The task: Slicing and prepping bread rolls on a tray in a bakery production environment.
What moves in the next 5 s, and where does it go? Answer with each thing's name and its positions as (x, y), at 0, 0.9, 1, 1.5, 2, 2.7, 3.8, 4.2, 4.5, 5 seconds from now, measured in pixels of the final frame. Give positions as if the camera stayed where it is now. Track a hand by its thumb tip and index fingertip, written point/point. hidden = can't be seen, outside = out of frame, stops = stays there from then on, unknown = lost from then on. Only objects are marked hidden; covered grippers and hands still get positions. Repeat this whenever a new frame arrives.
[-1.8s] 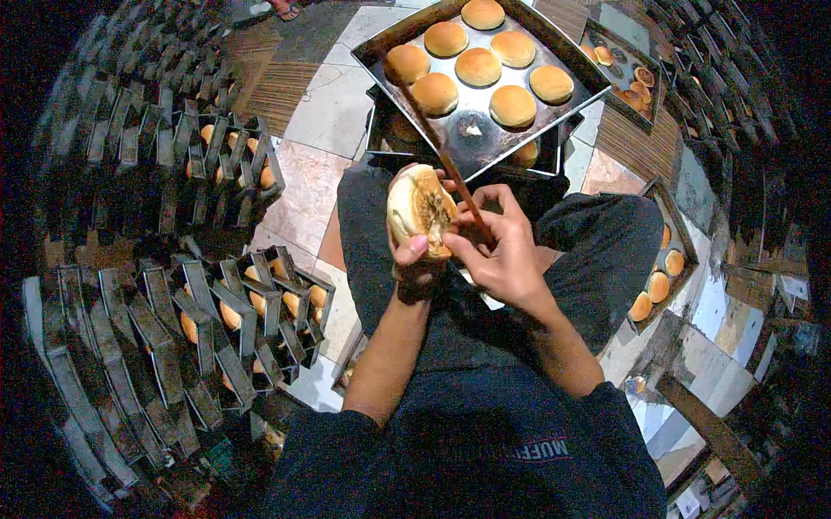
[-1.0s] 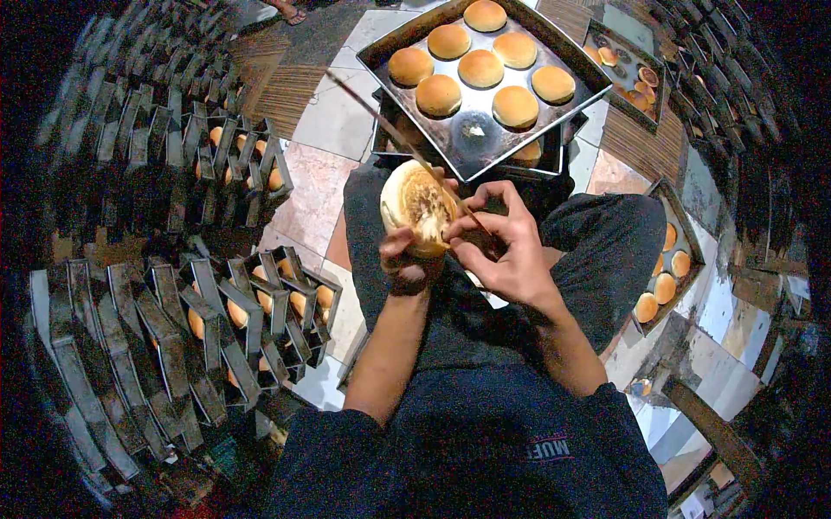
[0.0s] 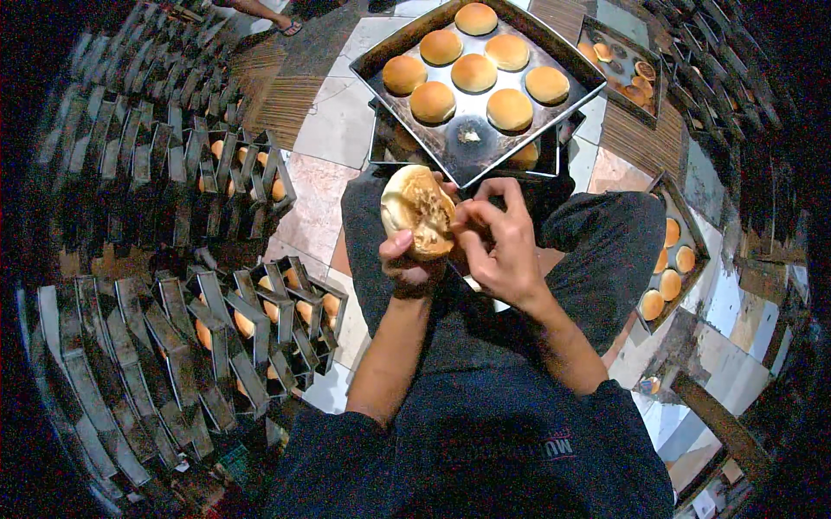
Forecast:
orange hacksaw blade: (428, 166) (454, 125) (437, 168) (454, 212) (456, 215) (493, 175) (514, 199) (503, 219) (495, 235) (511, 254)
bread roll with torn underside: (418, 211) (412, 218) (412, 218) (408, 219) (412, 221) (410, 209) (432, 227) (423, 239) (418, 256) (425, 276)
left hand: (406, 231)/(423, 167) (395, 243)/(422, 173) (394, 241)/(417, 170) (385, 244)/(410, 173) (391, 246)/(417, 175) (378, 217)/(406, 169) (391, 209)/(418, 195) (377, 215)/(408, 207) (375, 229)/(409, 225) (396, 248)/(425, 248)
right hand: (464, 229)/(464, 218) (464, 222)/(467, 208) (459, 229)/(464, 212) (461, 249)/(454, 222) (463, 248)/(457, 225) (468, 251)/(468, 236) (575, 246)/(573, 243) (599, 256)/(587, 239) (610, 260)/(586, 236) (630, 274)/(609, 246)

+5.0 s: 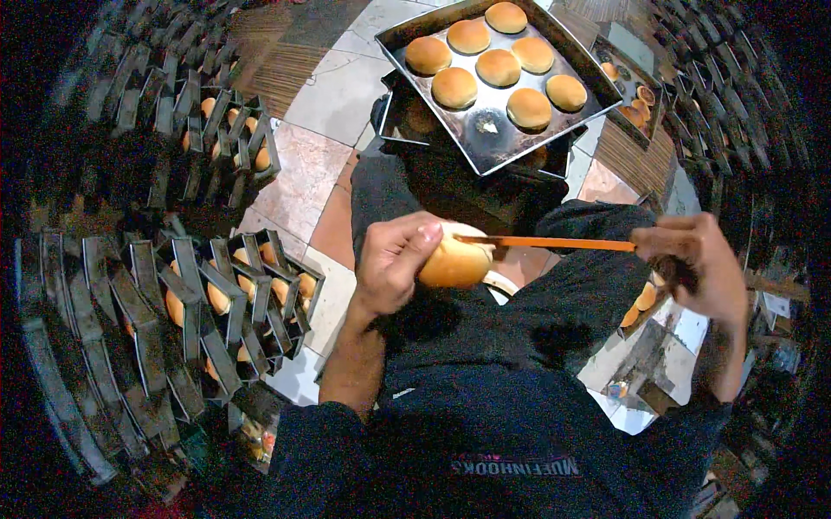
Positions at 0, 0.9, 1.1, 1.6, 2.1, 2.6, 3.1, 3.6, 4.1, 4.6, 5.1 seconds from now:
orange hacksaw blade: (548, 243) (562, 220) (554, 220) (521, 219) (499, 215) (499, 195) (656, 150) (660, 167) (560, 176) (530, 221) (595, 245)
bread roll with torn underside: (456, 257) (473, 240) (455, 235) (443, 214) (425, 197) (399, 167) (486, 149) (478, 133) stops
golden bread roll: (528, 109) (528, 109) (528, 109) (528, 109) (528, 109) (528, 109) (528, 109) (534, 110) (451, 151) (442, 235) (503, 272)
left hand: (434, 223)/(456, 229) (433, 201)/(465, 209) (413, 197)/(448, 202) (391, 187)/(426, 179) (370, 180)/(399, 162) (361, 163)/(381, 143) (508, 140)/(492, 122) (539, 123)/(507, 91) (409, 135)/(438, 125) (408, 195)/(438, 205) (491, 228)/(505, 244)
right hand: (654, 270)/(640, 244) (658, 215)/(644, 209) (677, 222)/(649, 215) (625, 232)/(604, 205) (569, 243)/(563, 214) (572, 232)/(573, 214) (687, 220)/(682, 215) (680, 234)/(677, 229) (624, 230)/(619, 221) (643, 254)/(620, 223) (694, 225)/(686, 213)

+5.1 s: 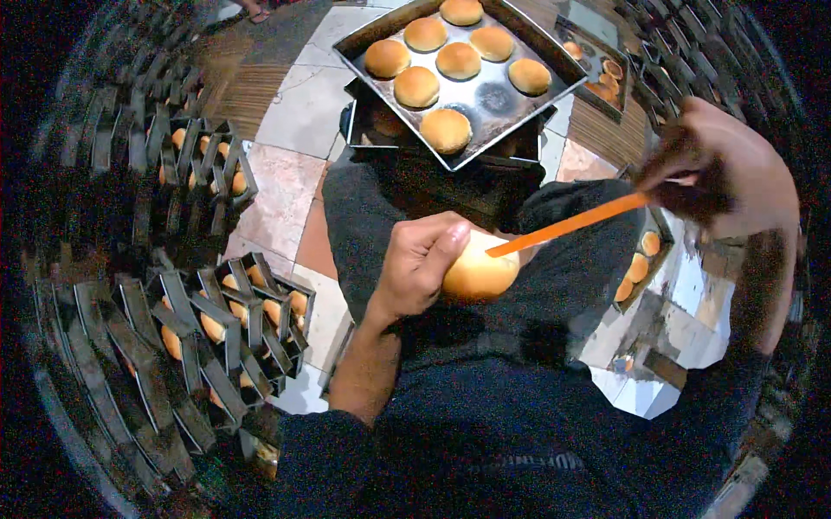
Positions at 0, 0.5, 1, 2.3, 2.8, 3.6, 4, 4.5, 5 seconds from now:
orange hacksaw blade: (569, 226) (556, 209) (500, 212) (588, 128) (610, 139) (591, 143) (508, 188) (501, 208) (515, 225)
golden bread roll: (480, 266) (445, 241) (414, 225) (435, 129) (464, 100) stops
golden bread roll: (415, 87) (415, 87) (415, 87) (415, 87) (406, 97) (347, 164) (373, 210) (427, 231) (428, 256)
left hand: (462, 224)/(479, 237) (405, 197)/(440, 208) (362, 198)/(392, 189) (425, 102)/(417, 103) (429, 99)/(387, 71) (327, 142)/(361, 125) (327, 194)/(359, 177) (384, 206)/(410, 199) (399, 219)/(432, 222)
right hand: (668, 191)/(657, 180) (669, 183)/(650, 166) (608, 208)/(576, 185) (654, 189)/(648, 180) (659, 191)/(656, 186) (639, 213)/(633, 206) (597, 226)/(593, 214) (595, 224)/(588, 212) (638, 218)/(608, 197)

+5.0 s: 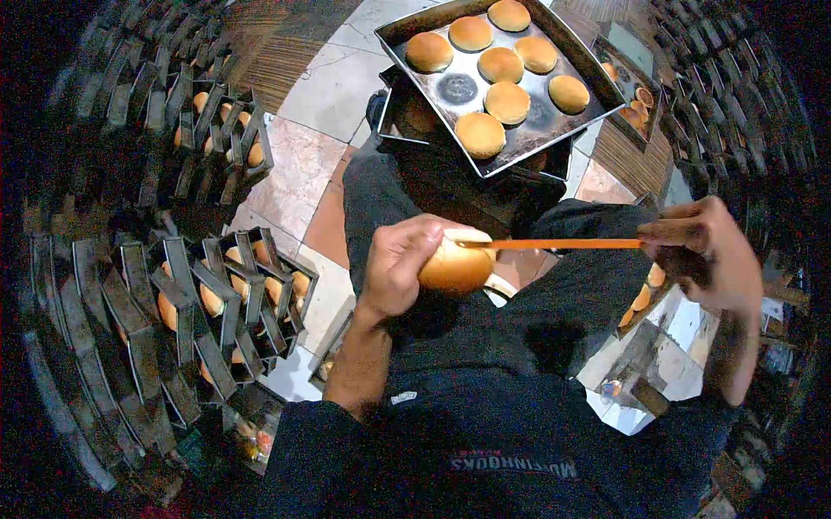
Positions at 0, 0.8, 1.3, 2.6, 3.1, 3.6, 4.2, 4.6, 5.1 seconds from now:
orange hacksaw blade: (551, 244) (560, 226) (518, 221) (587, 54) (579, 80) (568, 69) (553, 128) (521, 199) (540, 228)
golden bread roll: (457, 261) (471, 249) (446, 226) (416, 100) (453, 85) stops
golden bread roll: (428, 52) (428, 52) (428, 52) (428, 52) (424, 57) (432, 41) (492, 160) (428, 213) (455, 249)
left hand: (436, 220)/(467, 227) (435, 201)/(470, 213) (385, 192)/(417, 183) (400, 74)/(395, 75) (445, 58)/(397, 33) (447, 49)/(423, 29) (440, 136)/(475, 128) (372, 187)/(417, 174) (408, 212)/(448, 214)
right hand: (668, 258)/(645, 234) (648, 220)/(647, 221) (623, 238)/(602, 202) (610, 129)/(604, 124) (599, 121)/(593, 120) (588, 118)/(584, 113) (533, 171)/(531, 153) (606, 240)/(598, 230) (655, 253)/(644, 232)

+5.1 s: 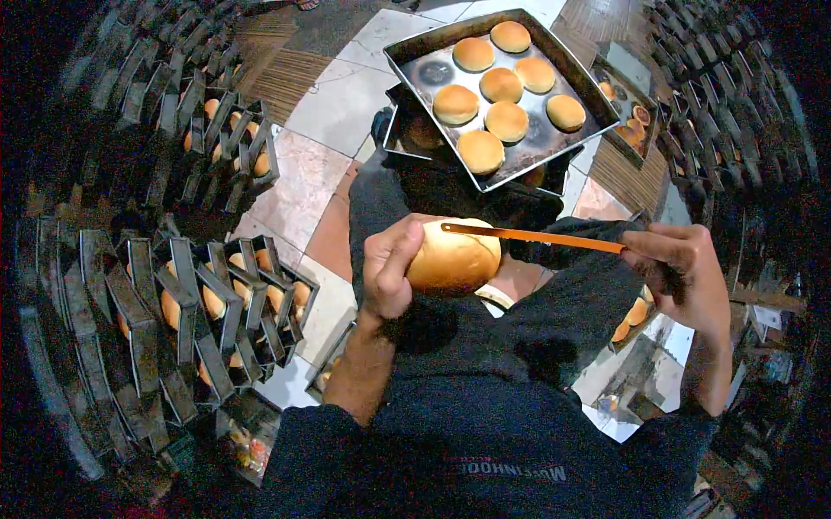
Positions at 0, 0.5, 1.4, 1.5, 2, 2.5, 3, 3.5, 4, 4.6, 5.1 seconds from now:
orange hacksaw blade: (534, 236) (580, 258) (528, 228) (516, 227) (491, 227) (468, 196) (560, 101) (550, 89) (556, 91) (531, 218) (539, 246)
golden bread roll: (454, 256) (496, 291) (448, 239) (441, 232) (418, 209) (379, 172) (427, 71) (427, 64) stops
golden bread roll: (473, 54) (473, 54) (473, 54) (473, 54) (473, 54) (473, 54) (473, 54) (461, 57) (482, 95) (452, 238) (450, 267)
left hand: (412, 219)/(449, 223) (472, 248)/(495, 263) (393, 200)/(432, 194) (386, 200)/(421, 190) (362, 195)/(391, 174) (345, 170)/(364, 151) (440, 60)/(420, 50) (476, 53)/(451, 55) (465, 83)/(474, 78) (401, 202)/(439, 200) (418, 228)/(450, 234)
right hand: (642, 258)/(631, 237) (669, 244)/(659, 242) (632, 238)/(605, 218) (615, 243)/(585, 213) (597, 253)/(563, 218) (547, 222)/(542, 206) (580, 151)/(576, 150) (576, 139)/(573, 136) (573, 148)/(566, 144) (622, 241)/(616, 230) (647, 254)/(637, 237)

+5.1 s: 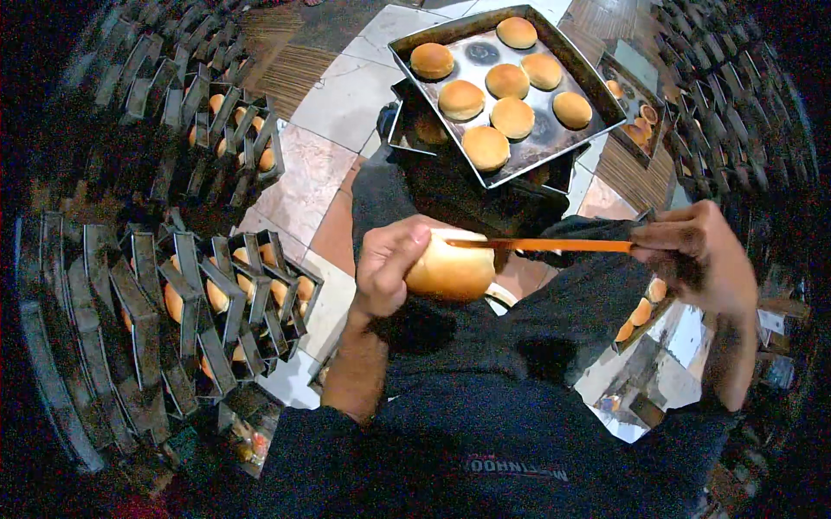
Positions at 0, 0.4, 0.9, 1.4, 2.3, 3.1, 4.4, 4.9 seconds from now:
orange hacksaw blade: (541, 244) (589, 244) (556, 227) (519, 223) (475, 216) (589, 92) (546, 103) (529, 206)
golden bread roll: (451, 265) (489, 276) (456, 250) (450, 227) (407, 199) (474, 57) (467, 54) (467, 54)
golden bread roll: (506, 82) (506, 82) (506, 82) (506, 82) (506, 82) (506, 82) (454, 153) (451, 224)
left hand: (418, 224)/(451, 231) (468, 231)/(494, 246) (415, 205)/(449, 211) (396, 195)/(430, 187) (368, 187)/(390, 167) (478, 44)/(455, 35) (417, 127)/(449, 123) (402, 189)/(439, 192)
right hand: (651, 253)/(640, 235) (681, 243)/(670, 232) (652, 233)/(643, 226) (613, 242)/(582, 215) (561, 239)/(540, 217) (603, 144)/(598, 142) (577, 162)/(572, 158) (630, 233)/(618, 215)

